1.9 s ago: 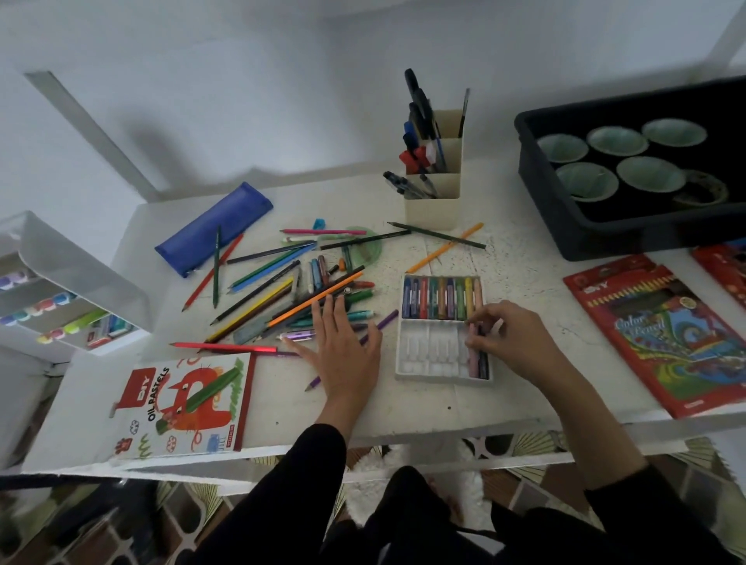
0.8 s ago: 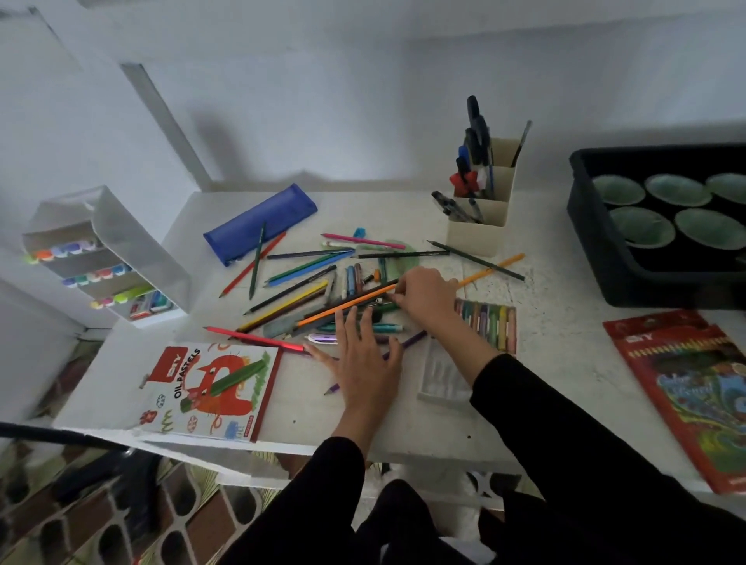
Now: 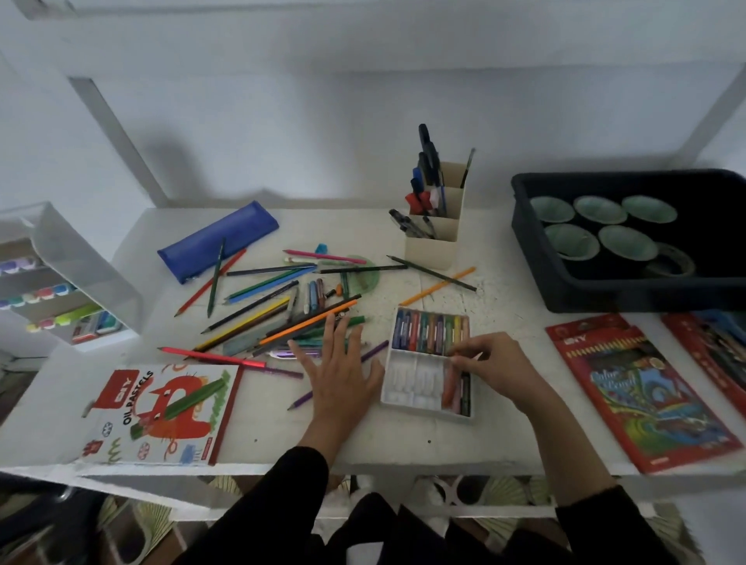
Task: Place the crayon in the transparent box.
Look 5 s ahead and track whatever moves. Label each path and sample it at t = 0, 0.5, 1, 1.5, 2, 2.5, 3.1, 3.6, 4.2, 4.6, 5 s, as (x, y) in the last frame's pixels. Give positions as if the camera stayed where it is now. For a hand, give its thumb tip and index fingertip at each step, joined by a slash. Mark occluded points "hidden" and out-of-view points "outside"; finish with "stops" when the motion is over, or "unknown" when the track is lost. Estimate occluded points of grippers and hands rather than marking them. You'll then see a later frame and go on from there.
salmon red oil pastel: (450, 383) (447, 387) (441, 382) (435, 376) stops
gray oil pastel: (321, 294) (321, 294) (321, 294) (312, 285) (312, 296) (455, 376) (448, 377) (443, 383) hidden hidden hidden
left hand: (373, 356)/(359, 333) (366, 357)/(356, 338) (345, 349)/(341, 322) (236, 337)/(238, 310) (241, 340)/(246, 320) (351, 371)/(361, 343) (407, 400)/(405, 343) (407, 398)/(403, 342) (277, 325)/(281, 307) (242, 347)/(236, 322) (250, 349)/(247, 323)
right hand: (450, 356)/(444, 350) (440, 377)/(451, 334) (380, 343)/(374, 338) (276, 295)/(298, 292) (304, 295)/(307, 292) (443, 356)/(450, 361) (428, 372)/(457, 362) (432, 356)/(457, 355) (333, 298)/(343, 300) (300, 296)/(316, 289) (311, 293)/(317, 291)

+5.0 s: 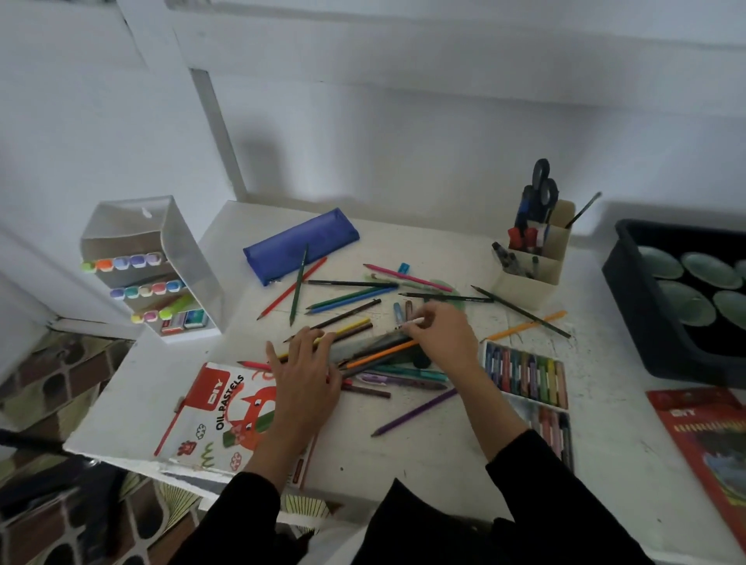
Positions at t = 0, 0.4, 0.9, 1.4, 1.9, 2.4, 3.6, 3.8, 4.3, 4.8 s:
white oil pastel: (411, 323) (506, 372) (524, 424) (517, 426) hidden hidden hidden hidden (525, 425) (525, 425)
brown oil pastel: (409, 310) (409, 310) (409, 310) (409, 310) (410, 313) (413, 310) (513, 428) (518, 429) (515, 419) (515, 419)
light blue oil pastel: (399, 315) (399, 315) (399, 315) (399, 315) (399, 315) (399, 315) (399, 315) (399, 315) (376, 316) (405, 326)
left hand: (333, 366)/(332, 339) (384, 367)/(388, 340) (480, 444)/(477, 394) (479, 431)/(479, 389) (315, 347)/(311, 323) (324, 358)/(315, 336) (487, 443)/(483, 397) (477, 425)/(477, 382) (304, 358)/(305, 333) (309, 364)/(315, 342)
right hand: (405, 320)/(412, 319) (508, 362)/(504, 369) (515, 422)/(529, 394) (510, 406)/(507, 387) (418, 308)/(419, 311) (419, 304)/(423, 297) (507, 421)/(526, 382) (501, 403)/(505, 376) (370, 322)/(382, 306) (415, 319)/(417, 317)

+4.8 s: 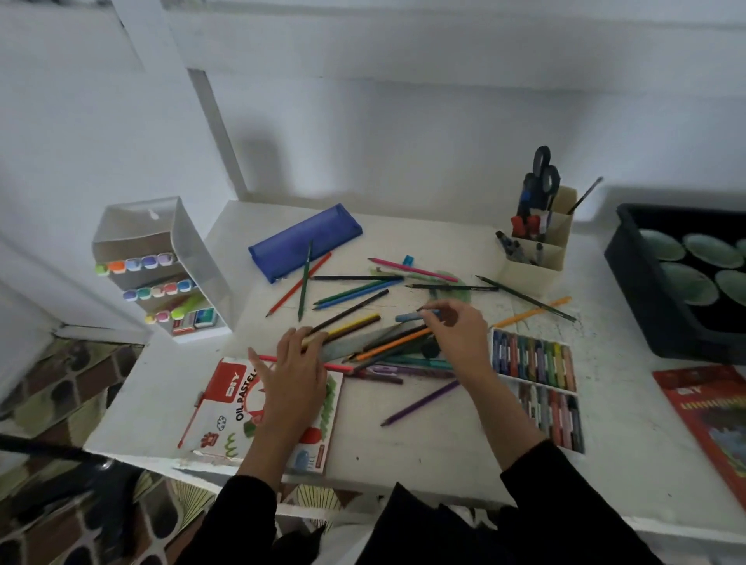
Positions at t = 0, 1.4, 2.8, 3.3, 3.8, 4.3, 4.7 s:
light blue oil pastel: (414, 316) (510, 408) stops
dark green oil pastel: (440, 303) (440, 303) (475, 322) (510, 380) (507, 402) stops
black colored pencil: (451, 287) (451, 287) (451, 287) (451, 287) (451, 287) (449, 281) (436, 283)
green translucent protractor: (451, 290) (451, 290) (451, 290) (451, 290) (451, 290) (462, 295) (426, 285)
left hand: (320, 358)/(324, 336) (453, 385)/(457, 365) (375, 348)/(379, 339) (492, 424)/(488, 377) (472, 359)/(469, 329) (470, 311)/(466, 274) (429, 290)/(436, 271)
right hand: (423, 309)/(424, 307) (495, 357)/(504, 362) (456, 321)/(459, 317) (500, 382)/(509, 379) (485, 390)/(520, 384) (518, 340)/(519, 372) (457, 298)/(468, 293)

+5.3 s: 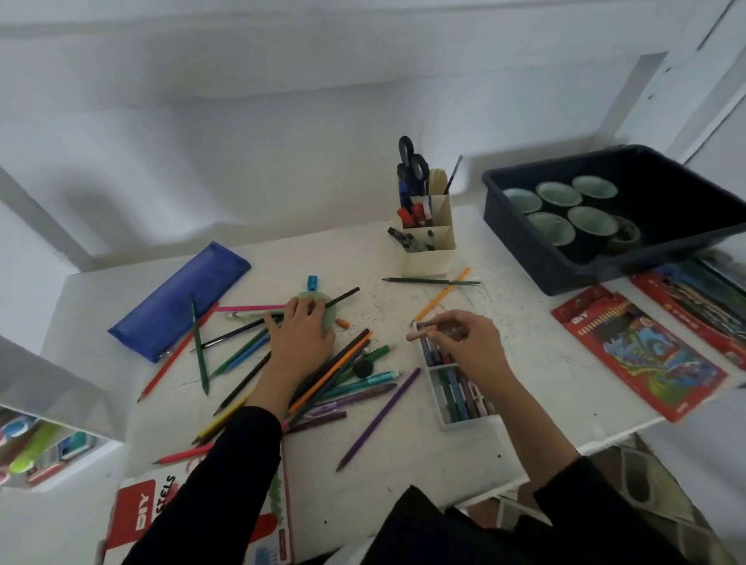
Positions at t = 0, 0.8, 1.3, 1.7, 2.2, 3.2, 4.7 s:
peach oil pastel: (422, 333) (444, 406) stops
short orange pastel piece: (342, 323) (342, 323) (342, 323) (345, 322) (431, 366) (436, 379) (435, 379)
left hand: (330, 326)/(323, 293) (328, 385)/(322, 357) (300, 391)/(292, 366) (297, 392)/(291, 368) (301, 393)/(294, 369) (302, 393)/(297, 374) (367, 376)/(368, 365)
right hand: (428, 330)/(427, 324) (437, 404)/(445, 371) (353, 319)/(354, 318) (351, 313)/(346, 311) (425, 367)/(425, 362) (429, 368)/(443, 356) (445, 356)/(442, 355)

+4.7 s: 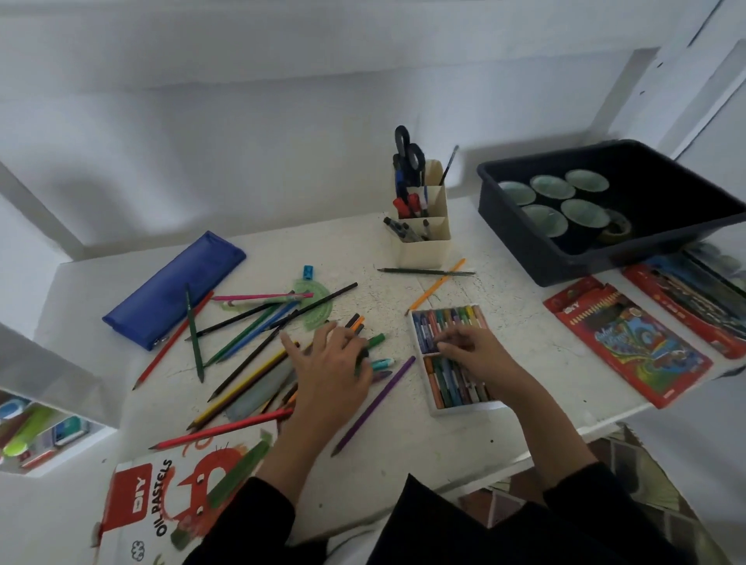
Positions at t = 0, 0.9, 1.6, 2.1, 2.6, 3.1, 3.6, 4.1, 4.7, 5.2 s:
white plastic pastel tray: (458, 358) (458, 358) (458, 358) (458, 358) (458, 358) (458, 358) (458, 358) (471, 364) (479, 345) (479, 333)
oil pastels cardboard box: (186, 501) (186, 501) (156, 563) (78, 466) (260, 2) outside (348, 307) (333, 413) (381, 393) (411, 390)
left hand: (362, 362)/(363, 352) (302, 467)/(269, 446) outside outside outside outside (394, 327)/(348, 229) (382, 439)/(342, 347) (415, 439)/(416, 337) (451, 424)/(450, 325)
right hand: (439, 343)/(436, 342) (416, 387)/(414, 393) outside (78, 432)/(67, 374) outside outside (488, 248)/(469, 255) (496, 344)/(412, 353) (511, 347)/(433, 296) (503, 350)/(438, 286)

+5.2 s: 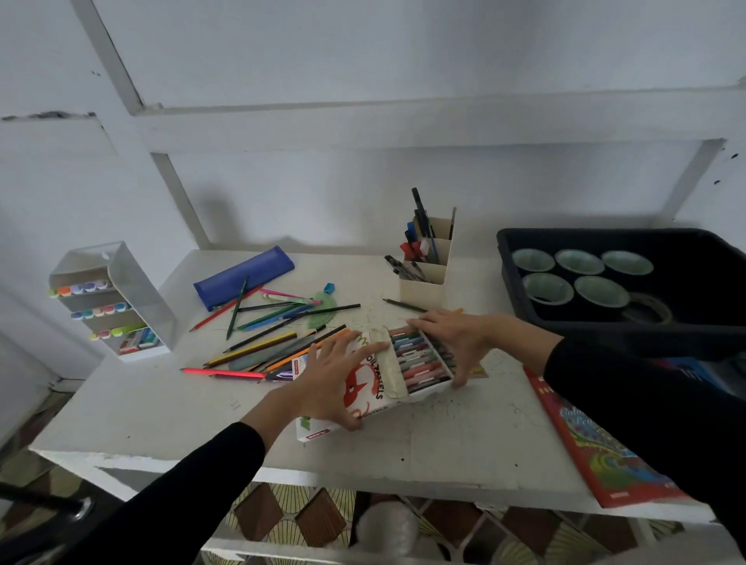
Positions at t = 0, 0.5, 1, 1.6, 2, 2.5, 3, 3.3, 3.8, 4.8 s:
white plastic pastel tray: (422, 361) (429, 371) (447, 391) (448, 356) hidden hidden hidden hidden hidden hidden
oil pastels cardboard box: (347, 388) (351, 388) (390, 415) (412, 402) (432, 356) (428, 356) (418, 362) (419, 363) (417, 364) (161, 441)
left hand: (366, 425)/(387, 341) (365, 431)/(393, 353) (410, 452)/(421, 373) (444, 430)/(436, 351) (484, 378)/(422, 304) (423, 341)/(420, 304) (414, 339)/(412, 323) (408, 323)/(414, 312) (428, 386)/(394, 312) (163, 484)/(201, 407)
right hand: (444, 385)/(407, 316) (449, 395)/(415, 332) (449, 417)/(424, 346) (456, 351)/(445, 344) (436, 328)/(437, 301) (428, 356)/(451, 309) (423, 353)/(444, 317) (446, 346)/(455, 334) (441, 365)/(452, 348) (306, 408)/(309, 383)

